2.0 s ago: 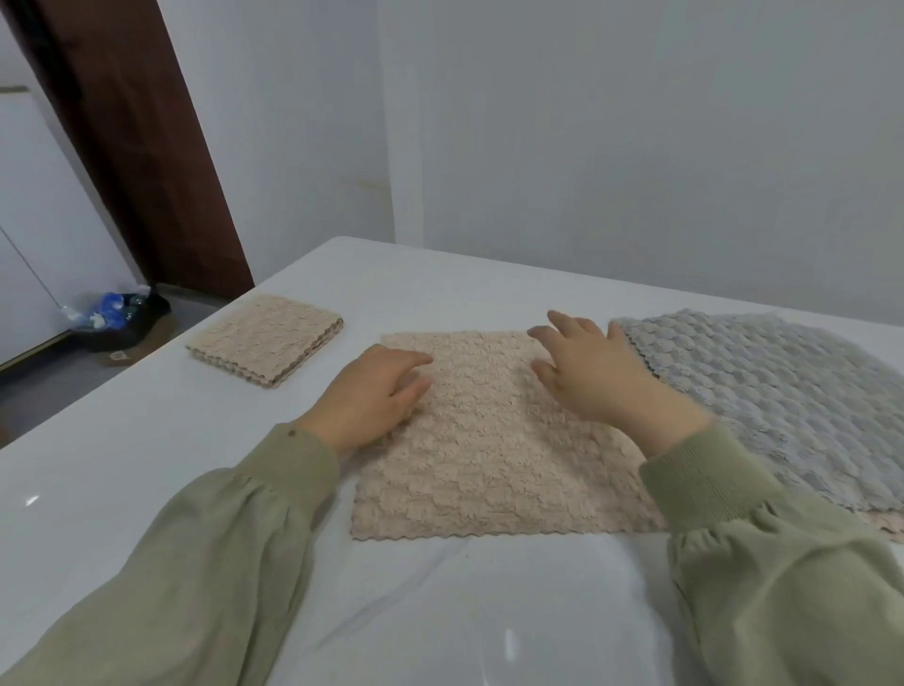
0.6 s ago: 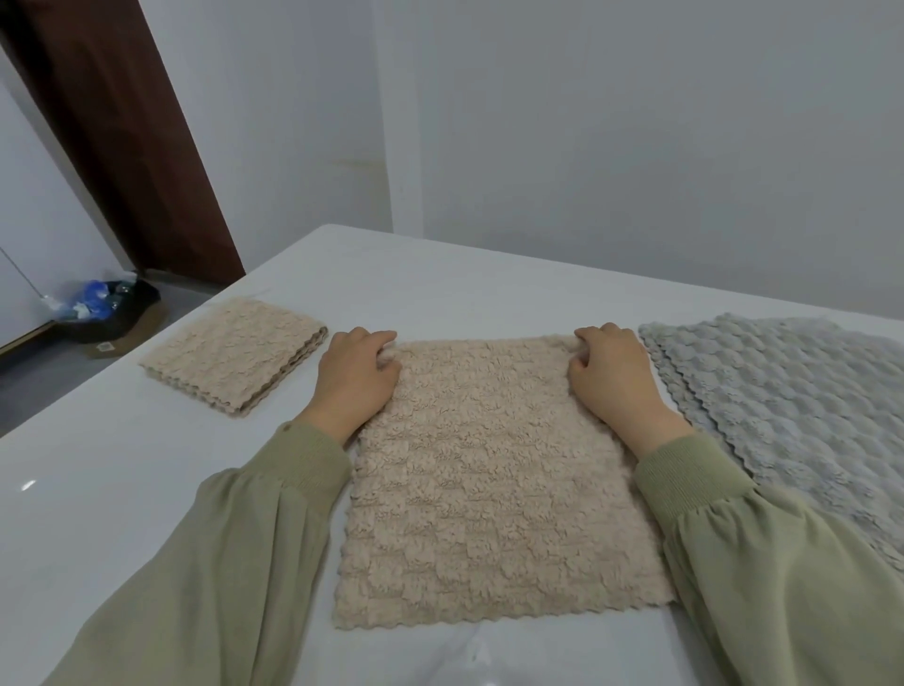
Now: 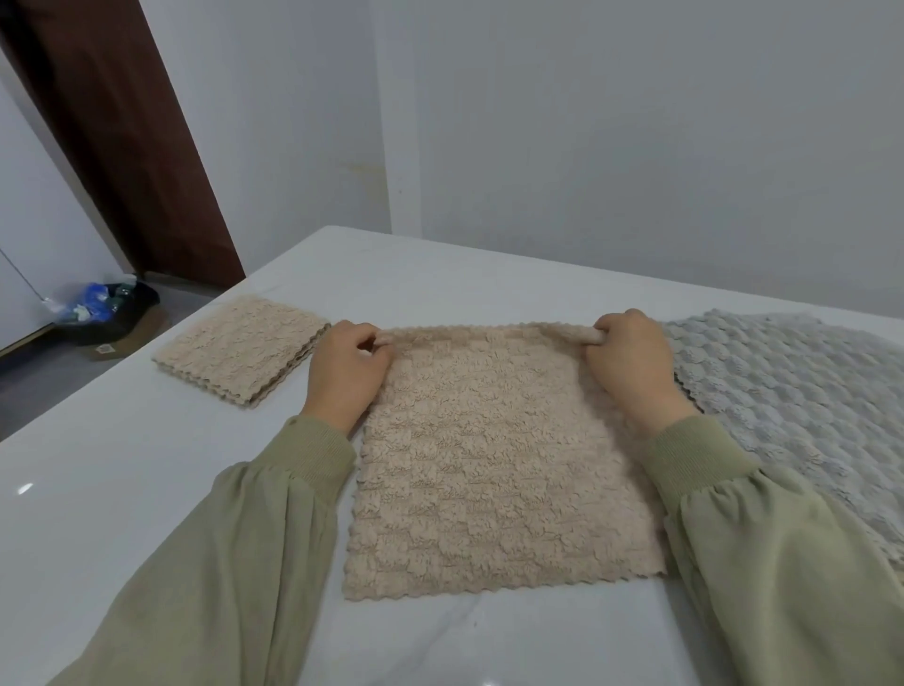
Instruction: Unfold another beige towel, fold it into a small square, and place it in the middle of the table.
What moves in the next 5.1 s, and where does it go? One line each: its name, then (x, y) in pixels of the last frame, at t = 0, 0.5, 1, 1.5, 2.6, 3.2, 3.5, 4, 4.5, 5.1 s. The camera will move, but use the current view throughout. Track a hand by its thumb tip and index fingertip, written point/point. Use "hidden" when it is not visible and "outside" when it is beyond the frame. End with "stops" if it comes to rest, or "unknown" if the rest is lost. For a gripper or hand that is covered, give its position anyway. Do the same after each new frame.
beige textured towel: (497, 450) (511, 462) (497, 419) (492, 417) (493, 397) (492, 395) (494, 396) (494, 399) stops
left hand: (391, 343)/(387, 359) (369, 365)/(395, 358) (368, 379)/(379, 375) (430, 442)/(426, 411) (408, 430)/(402, 438) (391, 441)/(399, 445) (386, 440)/(392, 431) (375, 432)/(379, 433) (364, 441)/(377, 441) (371, 436)/(373, 444)
right hand: (605, 349)/(603, 360) (619, 377)/(594, 363) (632, 363)/(612, 347) (577, 428)/(584, 410) (616, 412)/(607, 399) (633, 419)/(611, 413) (635, 395)/(633, 409) (634, 406)/(640, 426) (642, 414)/(651, 436) (623, 429)/(633, 440)

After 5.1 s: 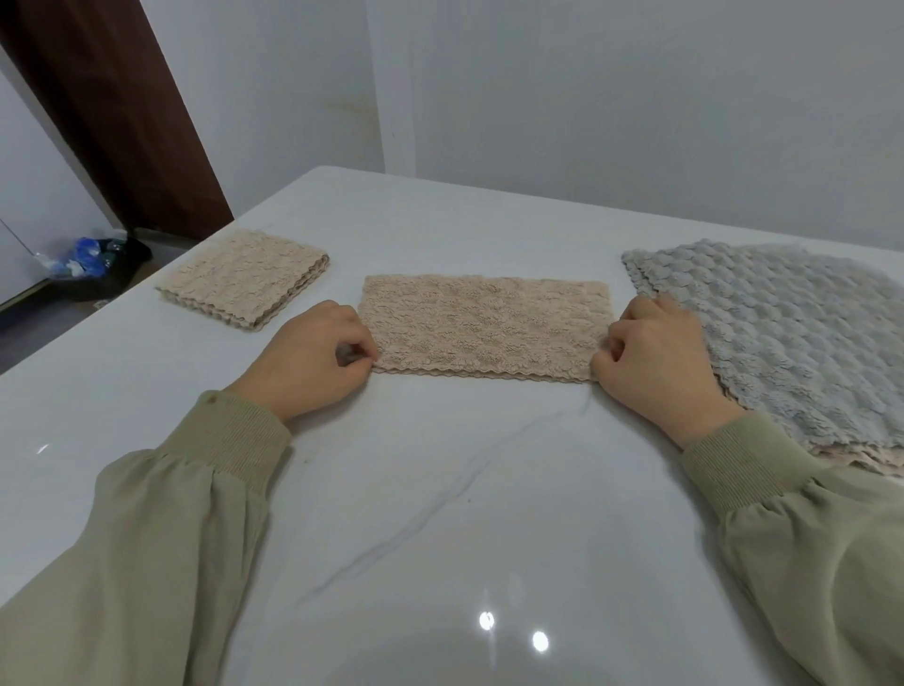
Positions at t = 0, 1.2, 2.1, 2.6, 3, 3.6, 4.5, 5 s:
beige textured towel: (486, 325) (488, 327) (498, 331) (499, 323) (508, 307) (489, 253) (517, 392) (530, 394)
left hand: (372, 352)/(375, 361) (480, 293)/(480, 265) (482, 337)/(479, 295) (483, 336)/(473, 286) (504, 265)/(499, 244) (461, 204)/(446, 226) (445, 298)/(439, 271) (527, 367)/(526, 359)
right hand: (609, 345)/(619, 356) (506, 297)/(505, 266) (589, 303)/(605, 300) (589, 266)/(563, 245) (549, 248)/(525, 234) (568, 224)/(540, 229) (554, 281)/(552, 287) (545, 312)/(563, 337)

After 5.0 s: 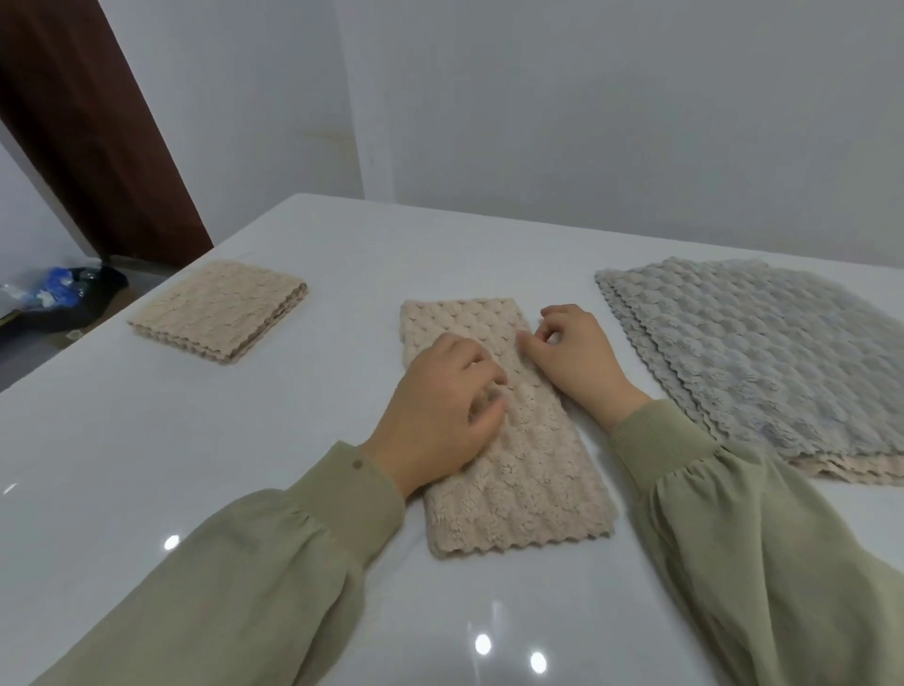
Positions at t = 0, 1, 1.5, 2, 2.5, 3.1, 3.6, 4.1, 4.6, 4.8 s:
beige textured towel: (508, 417) (492, 390) (495, 397) (494, 411) (494, 411) (499, 420) (499, 415) (500, 412) (466, 331) (469, 340)
left hand: (504, 391)/(503, 383) (578, 462)/(560, 473) (567, 472)/(568, 474) (452, 361)/(444, 327) (410, 319)/(404, 312) (425, 312)/(397, 315) (421, 308)/(413, 301) (428, 301)/(401, 323) (412, 281)/(419, 261) (416, 290)/(423, 291)
right hand: (521, 334)/(540, 358) (530, 353)/(547, 376) (532, 367)/(557, 376) (518, 349)/(507, 323) (522, 310)/(522, 288) (495, 310)/(514, 300) (501, 302)/(513, 272) (505, 301)/(509, 309) (504, 270)/(494, 245) (513, 281)/(504, 290)

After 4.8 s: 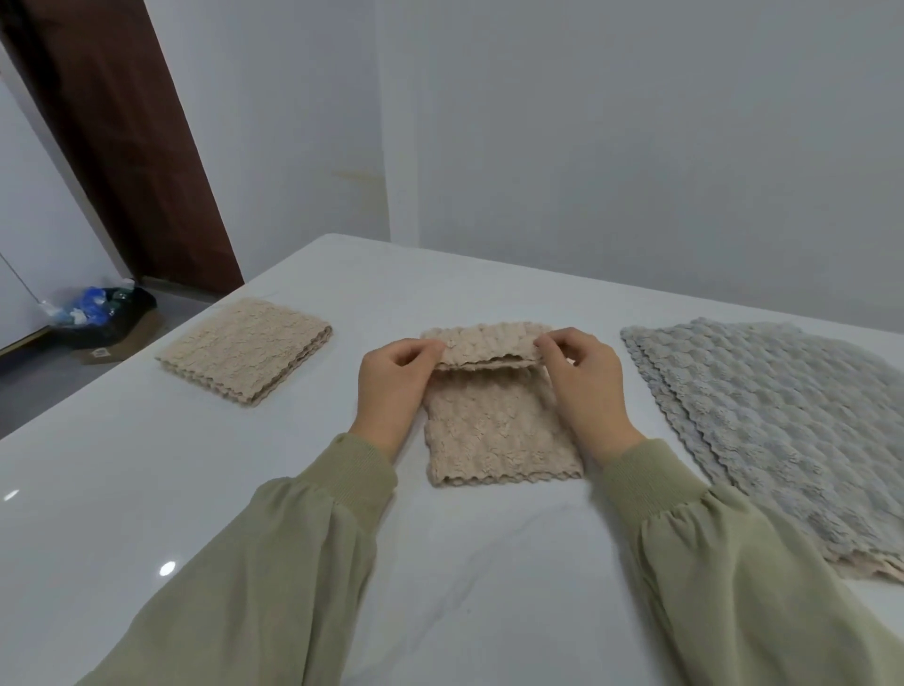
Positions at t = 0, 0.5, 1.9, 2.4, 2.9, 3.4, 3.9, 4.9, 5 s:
beige textured towel: (494, 399) (495, 414) (468, 417) (466, 415) (493, 427) (493, 427) (493, 427) (469, 377) (458, 374)
left hand: (442, 343)/(449, 345) (434, 411)/(443, 382) (437, 349)/(424, 343) (434, 367)/(429, 336) (471, 395)/(472, 359) (468, 405)/(462, 363) (468, 399)/(434, 348) (424, 371)/(433, 355) (418, 364)/(419, 345)
right hand: (540, 339)/(530, 347) (561, 414)/(549, 386) (463, 404)/(474, 352) (462, 411)/(476, 355) (497, 394)/(496, 357) (526, 381)/(519, 362) (529, 380)/(544, 395) (521, 363)/(495, 353) (509, 369)/(491, 350)

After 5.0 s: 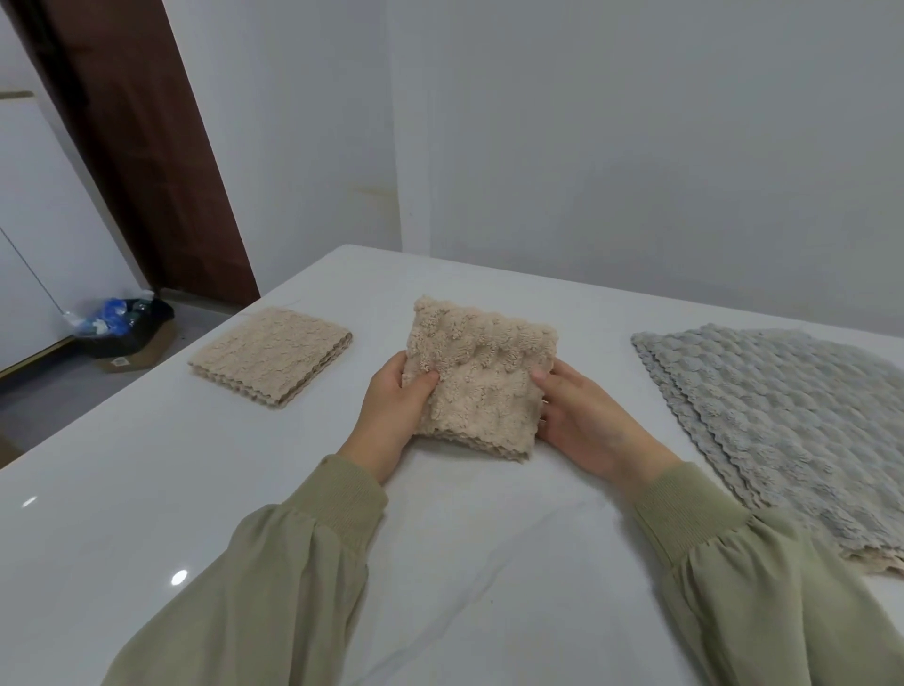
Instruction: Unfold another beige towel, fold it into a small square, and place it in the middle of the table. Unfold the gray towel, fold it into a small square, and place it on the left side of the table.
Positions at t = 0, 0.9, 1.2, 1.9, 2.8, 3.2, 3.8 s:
beige textured towel: (477, 376) (526, 301) (527, 293) (534, 301) stops
gray textured towel: (788, 421) (788, 421) (788, 421) (788, 421) (788, 421) (834, 413) (639, 414)
left hand: (438, 368)/(438, 350) (451, 370)/(438, 342) (451, 371)/(438, 344) (467, 378)/(441, 345) (569, 474)/(548, 421) (554, 462)/(541, 421) (403, 411)/(427, 403)
right hand: (525, 372)/(507, 355) (563, 302)/(585, 283) (514, 317)/(534, 288) (521, 336)/(530, 308) (704, 419)/(717, 396) (712, 386)/(706, 395) (530, 433)/(546, 426)

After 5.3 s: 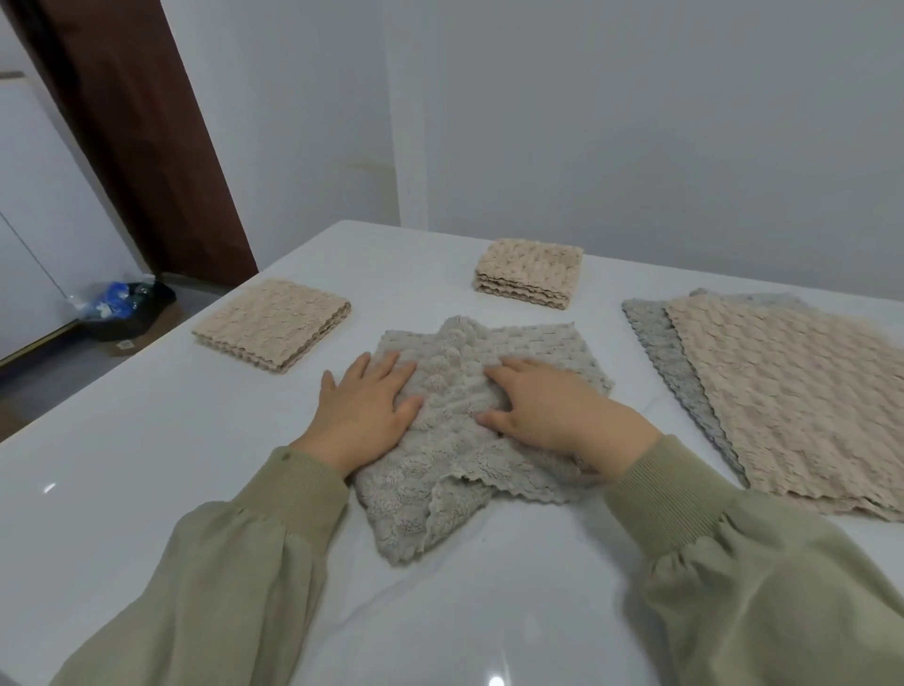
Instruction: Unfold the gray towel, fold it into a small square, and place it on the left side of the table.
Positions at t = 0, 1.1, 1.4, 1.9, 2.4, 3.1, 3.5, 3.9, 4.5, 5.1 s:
gray textured towel: (469, 413) (512, 420) (502, 422) (501, 425) (501, 426) (504, 422) (506, 427) (493, 432) stops
left hand: (419, 388)/(412, 352) (484, 496)/(485, 413) (477, 493)/(482, 437) (485, 521)/(463, 522) (428, 412)/(419, 365) (375, 492)/(394, 485) (372, 478)/(390, 478) (390, 411)/(414, 415) (394, 342)/(400, 353) (406, 340)/(393, 320)
right hand: (474, 413)/(485, 373) (516, 421)/(541, 459) (493, 414)/(497, 374) (483, 434)/(491, 373) (522, 402)/(531, 355) (453, 449)/(455, 395) (456, 450)/(455, 396) (470, 444)/(467, 389) (541, 346)/(554, 331) (580, 335)/(579, 317)

